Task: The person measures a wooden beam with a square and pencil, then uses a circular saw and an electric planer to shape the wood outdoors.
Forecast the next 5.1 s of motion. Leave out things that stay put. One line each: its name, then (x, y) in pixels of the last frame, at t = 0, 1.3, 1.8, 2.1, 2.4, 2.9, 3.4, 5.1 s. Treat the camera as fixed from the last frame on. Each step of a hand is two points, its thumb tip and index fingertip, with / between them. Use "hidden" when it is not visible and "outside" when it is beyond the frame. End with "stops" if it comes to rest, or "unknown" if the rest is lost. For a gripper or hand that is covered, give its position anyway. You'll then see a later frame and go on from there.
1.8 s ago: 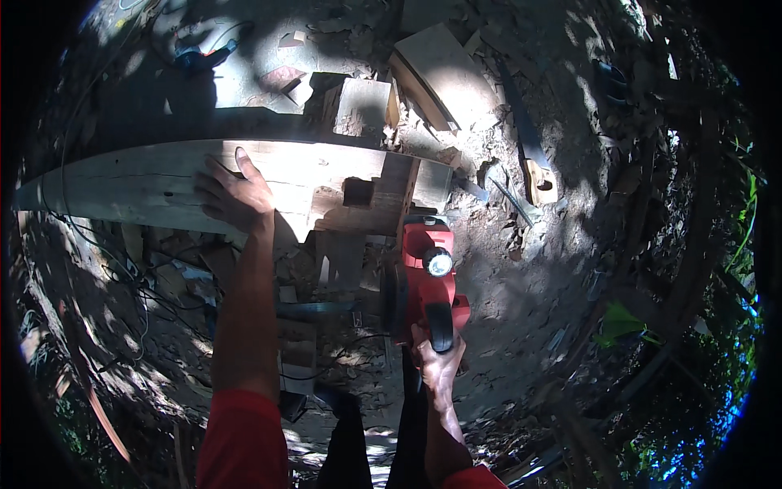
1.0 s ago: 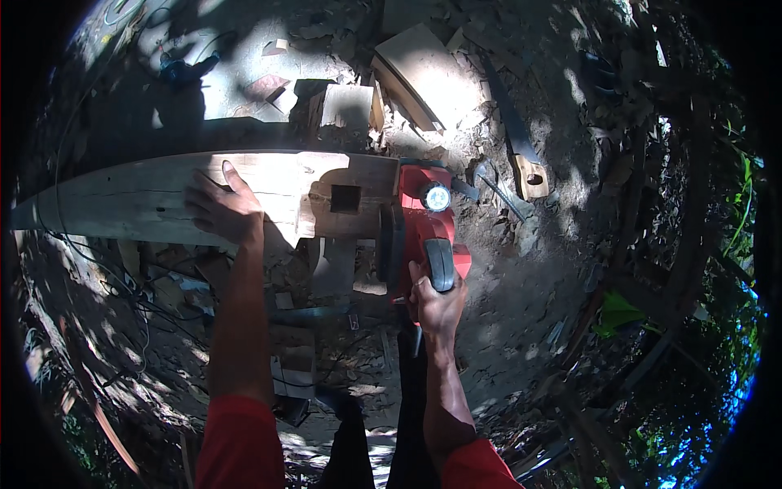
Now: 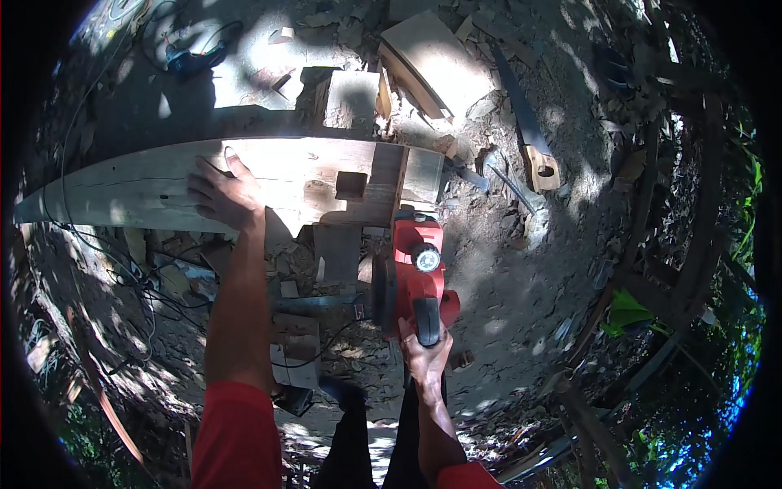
red electric planer: (415, 276) (534, 265) (502, 306) (511, 255) (501, 220) stops
left hand: (232, 153)/(195, 161) (231, 156)/(195, 164) (211, 158)/(178, 163) (192, 163)/(172, 157) (196, 194)/(188, 172) (378, 485)/(370, 476) (421, 481)/(417, 475) (372, 237)/(360, 224)
right hand: (402, 321)/(410, 323) (557, 283)/(552, 279) (503, 314)/(504, 316) (503, 276)/(507, 270) (492, 226)/(496, 227) (462, 358)/(475, 351) (504, 475)/(511, 464) (415, 193)/(409, 185)

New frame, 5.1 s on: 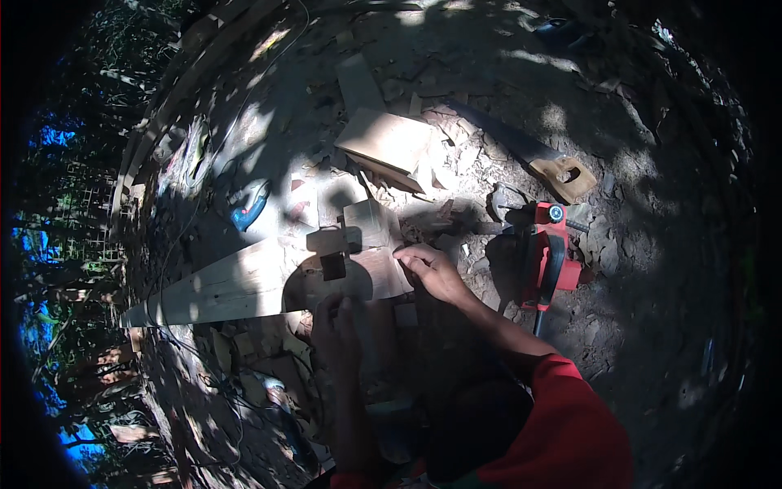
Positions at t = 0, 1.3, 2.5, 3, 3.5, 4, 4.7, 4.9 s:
red electric planer: (549, 257) (503, 271) (479, 277) (474, 268) (482, 250) (482, 279) (480, 252) (489, 304)
left hand: (348, 303)/(340, 295) (504, 361)/(509, 353) (477, 351)/(490, 352) (477, 337)/(491, 338) (475, 322)/(493, 323) (482, 353)/(496, 361) (478, 320)/(494, 320) (495, 366)/(513, 370)
right hand: (408, 259)/(398, 254) (542, 267)/(511, 264) (499, 275)/(484, 294) (496, 259)/(480, 278) (507, 245)/(488, 262) (500, 276)/(487, 297) (497, 245)/(483, 264) (501, 297)/(488, 317)

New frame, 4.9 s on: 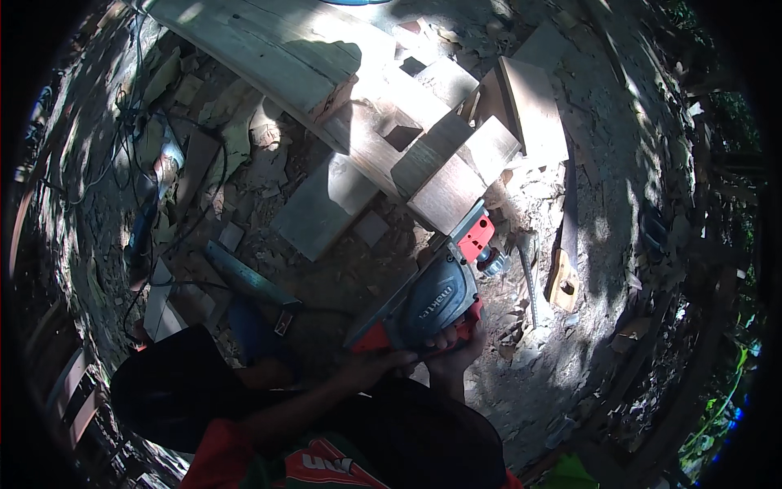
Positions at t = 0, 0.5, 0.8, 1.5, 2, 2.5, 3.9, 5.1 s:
red electric planer: (434, 293) (459, 265) (476, 247) (450, 273) (470, 253) (477, 282) (482, 245) (488, 213)
left hand: (410, 354)/(410, 366) (431, 330)/(426, 339) (450, 308)/(450, 316) (422, 334)/(418, 344) (442, 314)/(438, 326) (444, 344)/(438, 355) (452, 305)/(451, 311) (454, 276)/(453, 277)
right hand: (484, 319)/(460, 321) (505, 296)/(482, 294) (523, 271)/(501, 267) (497, 303)/(474, 304) (518, 280)/(495, 279) (517, 322)/(499, 314) (522, 283)/(507, 274) (528, 254)/(511, 243)

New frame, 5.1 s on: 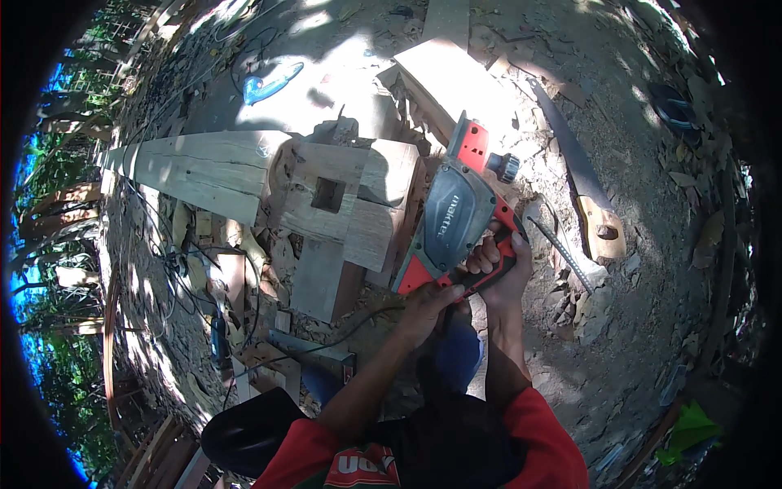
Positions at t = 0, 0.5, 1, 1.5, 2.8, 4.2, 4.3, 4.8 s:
red electric planer: (458, 214) (419, 295) (431, 243) (477, 261) (493, 248) (438, 217) (455, 226) (426, 269)
left hand: (455, 288)/(461, 288) (424, 361)/(433, 359) (439, 322)/(446, 319) (467, 341)/(473, 339) (477, 318)/(478, 319) (450, 300)/(458, 307) (462, 301)/(468, 307) (433, 333)/(438, 327)
right hand: (514, 234)/(491, 232) (470, 324)/(453, 321) (494, 255)/(473, 258) (528, 289)/(510, 283) (539, 275)/(524, 273) (497, 249)/(475, 231) (509, 263)/(488, 244) (472, 296)/(453, 279)

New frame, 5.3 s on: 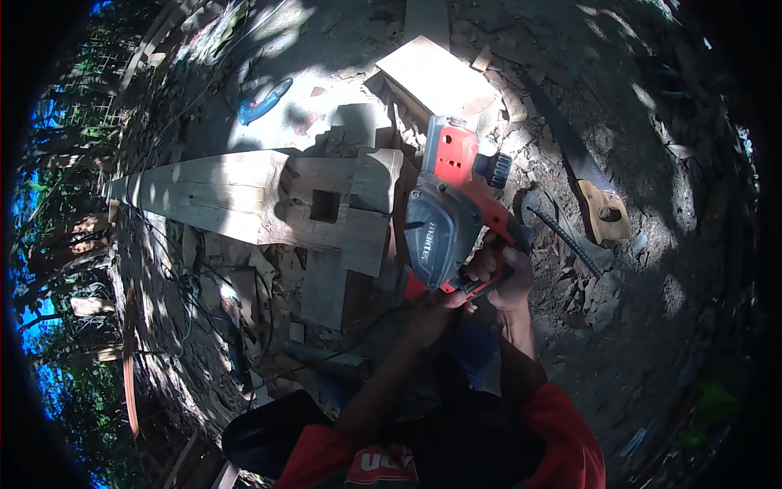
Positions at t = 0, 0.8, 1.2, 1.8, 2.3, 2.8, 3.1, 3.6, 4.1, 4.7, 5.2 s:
red electric planer: (452, 214) (553, 312) (558, 281) stops
blue angle grinder with sanding disc: (238, 355) (238, 355) (238, 355) (238, 355) (238, 355) (238, 355) (238, 355) (238, 355) (238, 355) (222, 381) (241, 357)
left hand: (457, 290)/(468, 286) (398, 315)/(407, 306) (387, 317)/(393, 309) (371, 325)/(370, 313) (252, 384)/(249, 367) (244, 359)/(243, 348) (238, 359)/(239, 349) (230, 359)/(230, 349) (284, 462)/(287, 455) (227, 379)/(226, 383) (257, 356)/(240, 349)
right hand: (511, 250)/(486, 235) (551, 324)/(552, 322) (549, 288)/(551, 290) (579, 294)/(592, 283) (442, 331)/(443, 345) (443, 328)/(445, 338) (437, 330)/(440, 337) (444, 316)/(445, 324) (458, 200)/(454, 179) (475, 167)/(470, 153) (480, 168)/(485, 147)

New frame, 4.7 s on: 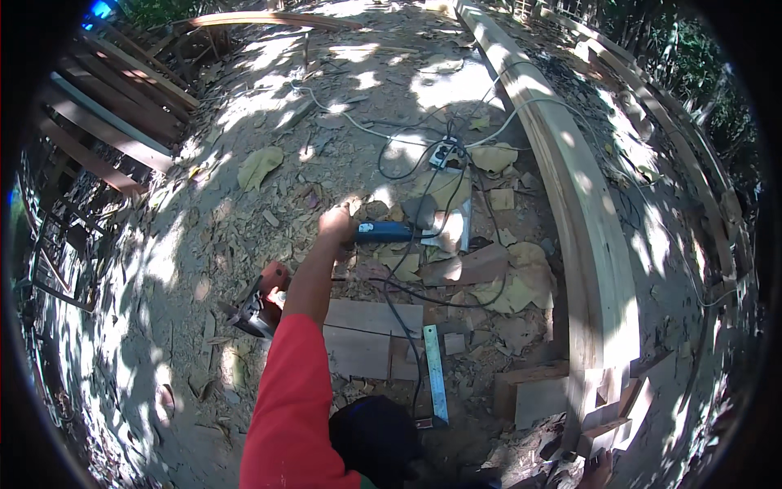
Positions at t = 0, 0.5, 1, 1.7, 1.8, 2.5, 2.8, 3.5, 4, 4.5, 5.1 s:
blue angle grinder with sanding disc: (373, 232) (382, 236) (231, 160) (728, 299) (689, 355) outside outside outside outside outside outside
left hand: (356, 221)/(344, 214) (377, 250)/(381, 224) (234, 147)/(244, 124) unknown
right hand: (605, 460)/(604, 449) (609, 465)/(612, 459) (638, 443)/(649, 434) unknown

